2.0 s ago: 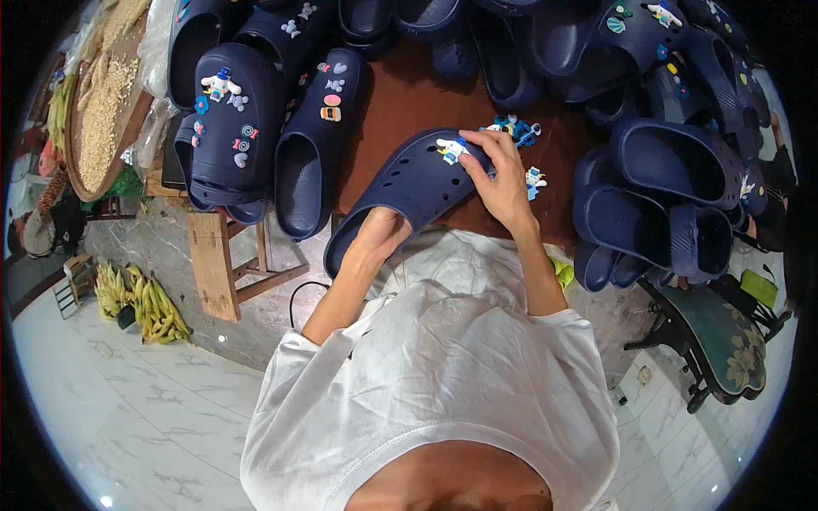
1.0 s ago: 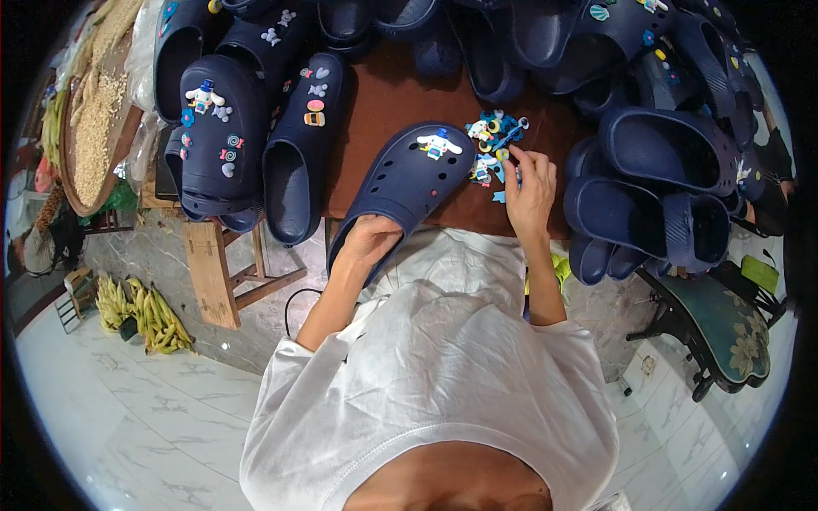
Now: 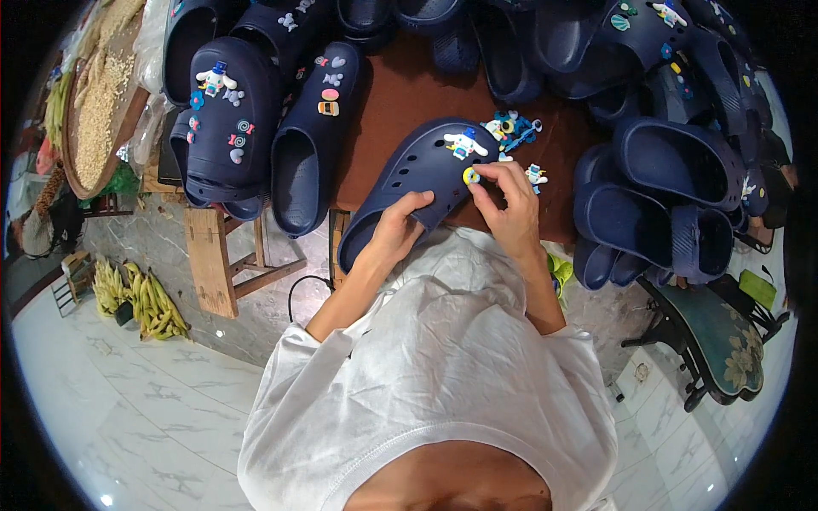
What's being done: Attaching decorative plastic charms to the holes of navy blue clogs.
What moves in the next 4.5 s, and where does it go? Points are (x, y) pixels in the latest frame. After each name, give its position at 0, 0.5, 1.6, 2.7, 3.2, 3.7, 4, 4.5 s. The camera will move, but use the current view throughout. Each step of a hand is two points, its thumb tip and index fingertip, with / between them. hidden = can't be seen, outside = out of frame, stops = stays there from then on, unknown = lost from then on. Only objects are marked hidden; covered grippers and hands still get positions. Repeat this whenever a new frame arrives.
blue Alice banner charm: hidden hidden hidden hidden hidden (515, 147) (493, 164) (417, 185)
left hand: (426, 195)/(438, 182) (447, 213)/(450, 196) (452, 234)/(449, 216) (413, 196)/(427, 185) (400, 201)/(415, 185) (398, 194)/(417, 178) (406, 196)/(417, 176) (406, 190)/(422, 179)
right hand: (474, 187)/(481, 172) (477, 188)/(489, 179) (476, 187)/(484, 162) (480, 154)/(478, 139) (536, 150)/(537, 139) (529, 151)/(533, 143) (507, 168)/(507, 160) (429, 183)/(428, 174)

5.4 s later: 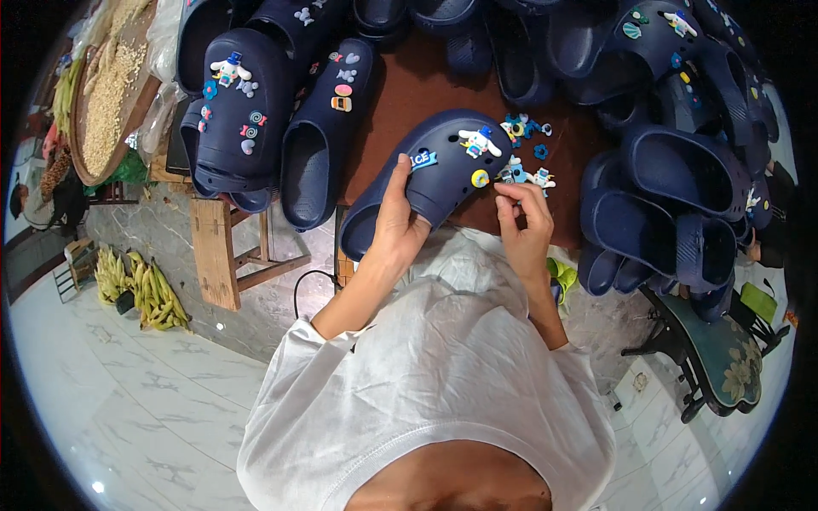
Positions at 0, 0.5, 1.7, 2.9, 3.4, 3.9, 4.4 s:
navy blue clog: (426, 178) (432, 169) (424, 167) (420, 172) (418, 172) (405, 169) (422, 169)
white cartoon dog charm with blue hat: (479, 142) (473, 134) (466, 128) stops
round yellow charm: (479, 179) (474, 165) (471, 163) stops
blue Alice banner charm: (421, 161) (412, 157) (405, 155) stops
small blue flower charm: (541, 152) (541, 152) hidden (453, 188) (456, 188) (454, 189) (452, 183)
left hand: (406, 155)/(427, 158) (387, 161)/(420, 154) (411, 155)/(421, 150) (442, 198)/(448, 186) (410, 182)/(426, 177) (396, 173)/(420, 166) (427, 234)/(421, 199)
right hand: (500, 199)/(499, 186) (448, 189)/(452, 162) (537, 139)/(542, 124) (459, 189)/(461, 183) (473, 172)/(475, 161) (425, 146)/(427, 131) (501, 181)/(500, 173)

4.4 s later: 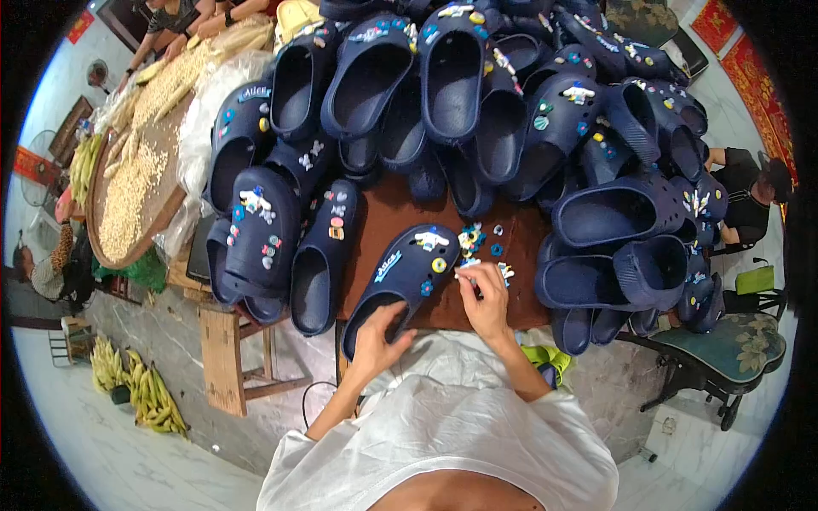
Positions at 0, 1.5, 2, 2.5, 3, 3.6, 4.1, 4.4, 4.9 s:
navy blue clog: (401, 281) (537, 69) (450, 128) stops
navy blue clog: (617, 211) (617, 211) (617, 211) (599, 206) (435, 271) (393, 283) stops
white cartoon dog charm with blue hat: (505, 272) (505, 272) (505, 272) (505, 272) (505, 272) (505, 272) (505, 272) (500, 271) (467, 280)
left hand: (412, 333)/(404, 305) (555, 77)/(549, 63) (588, 171)/(590, 144) (540, 198)/(541, 182) (365, 310)/(369, 292) (364, 338)/(355, 327) (405, 329)/(403, 308) (401, 295)/(406, 286) (388, 268)/(396, 255)
right hand: (463, 278)/(461, 272) (478, 314)/(475, 307) (482, 319)/(480, 313) (500, 310)/(498, 304) (470, 301)/(466, 295) (433, 314)/(432, 295) (500, 279)/(510, 261) (499, 275)/(508, 255) (474, 287)/(472, 268)

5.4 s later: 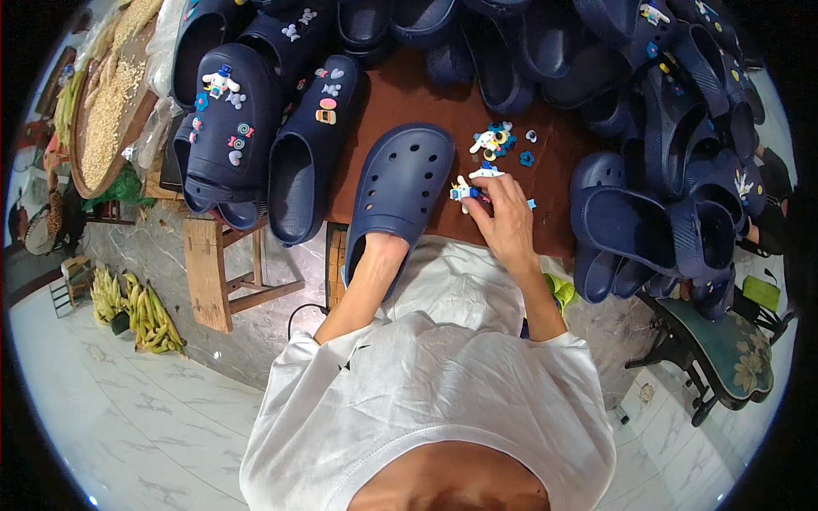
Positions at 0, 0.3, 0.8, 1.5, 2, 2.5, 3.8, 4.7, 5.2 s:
navy blue clog: hidden hidden hidden hidden hidden (404, 204) (408, 192) stops
white cartoon dog charm with blue hat: (463, 192) (463, 196) (455, 170) (460, 167) (474, 170) (444, 153) (435, 139) stops
right hand: (470, 201)/(477, 183) (463, 203)/(472, 187) (462, 175)/(460, 162) (466, 168)/(472, 154) (471, 170)/(479, 158) (458, 161)/(461, 140) (493, 184)/(497, 170) (506, 193)/(516, 178) (516, 194)/(514, 175)

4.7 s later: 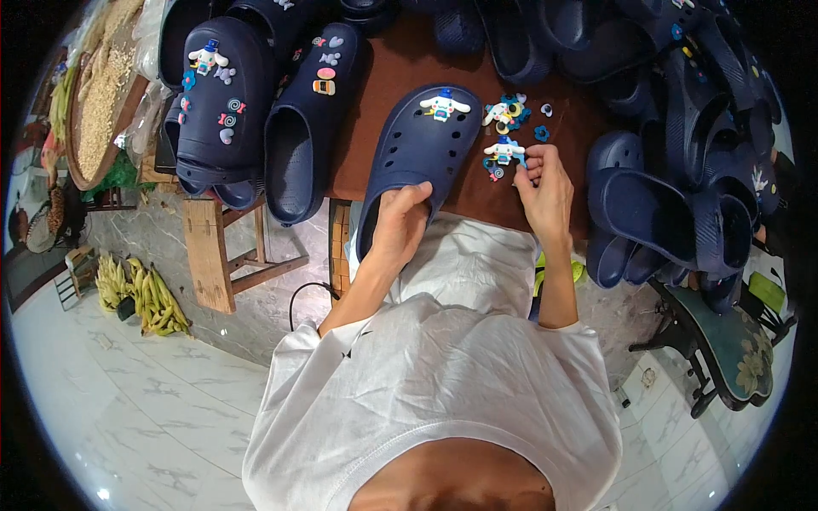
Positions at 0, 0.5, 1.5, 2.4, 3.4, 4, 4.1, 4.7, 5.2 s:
white cartoon dog charm with blue hat: (444, 106) (445, 106) (448, 106) (449, 107) (445, 104) (445, 104) (446, 105) (471, 112) hidden
blue Alice banner charm: (523, 164) (522, 161) (452, 155) (456, 160) (453, 155) (452, 155) (454, 156) (470, 166) hidden
small blue flower charm: (542, 133) (542, 133) (542, 133) (542, 133) (542, 133) (541, 132) (539, 133) (511, 145) (452, 152)
white cartoon dog charm with blue hat: (505, 151) (510, 156) hidden hidden hidden (492, 172) stops
left hand: (419, 188)/(427, 176) (422, 182)/(430, 165) (432, 162)/(432, 151) (438, 173)/(435, 157) (400, 166)/(417, 155) (375, 163)/(404, 147) (374, 161)/(403, 144) (399, 166)/(414, 151) (427, 182)/(426, 157)
right hand: (519, 169)/(529, 153) (530, 171)/(529, 150) (467, 172)/(457, 157) (458, 161)/(466, 136) (441, 179)/(455, 153) (546, 144)/(546, 130) (541, 141)/(545, 127) (517, 147)/(514, 135) (459, 153)/(462, 143)

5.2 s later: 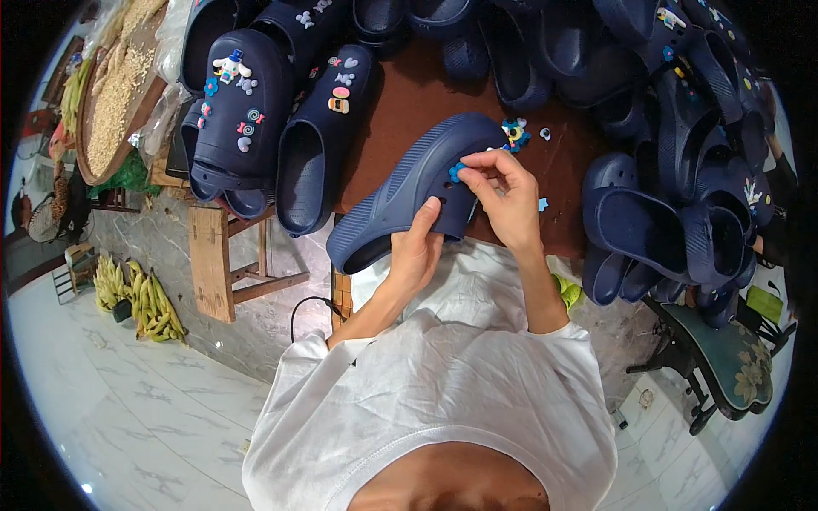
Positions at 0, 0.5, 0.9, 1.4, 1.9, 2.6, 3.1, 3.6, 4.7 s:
white cartoon dog charm with blue hat: hidden hidden hidden (488, 147) (482, 160) (475, 177) (468, 162) (478, 155) (494, 154)
blue Alice banner charm: hidden hidden hidden hidden hidden (455, 224) (450, 210) (463, 205) hidden
small blue flower charm: (456, 172) (456, 175) (460, 172) (442, 165) (456, 183) (426, 180) (411, 165) (423, 164) (454, 172)
small pale lavender charm: (544, 133) (544, 133) (544, 133) (544, 133) (544, 133) (544, 133) (545, 133) (550, 139) (443, 198)
left hand: (432, 200)/(431, 177) (434, 203)/(432, 177) (437, 201)/(437, 175) (419, 195)/(429, 174) (437, 211)/(431, 181) (400, 206)/(411, 185) (380, 196)/(397, 177) (394, 200)/(407, 184) (439, 209)/(431, 187)
right hand: (462, 173)/(466, 164) (459, 173)/(464, 168) (465, 180)/(468, 165) (449, 193)/(447, 159) (468, 179)/(478, 137) (459, 173)/(464, 148) (545, 144)/(551, 132) (548, 142)/(550, 136) (449, 199)/(450, 195)

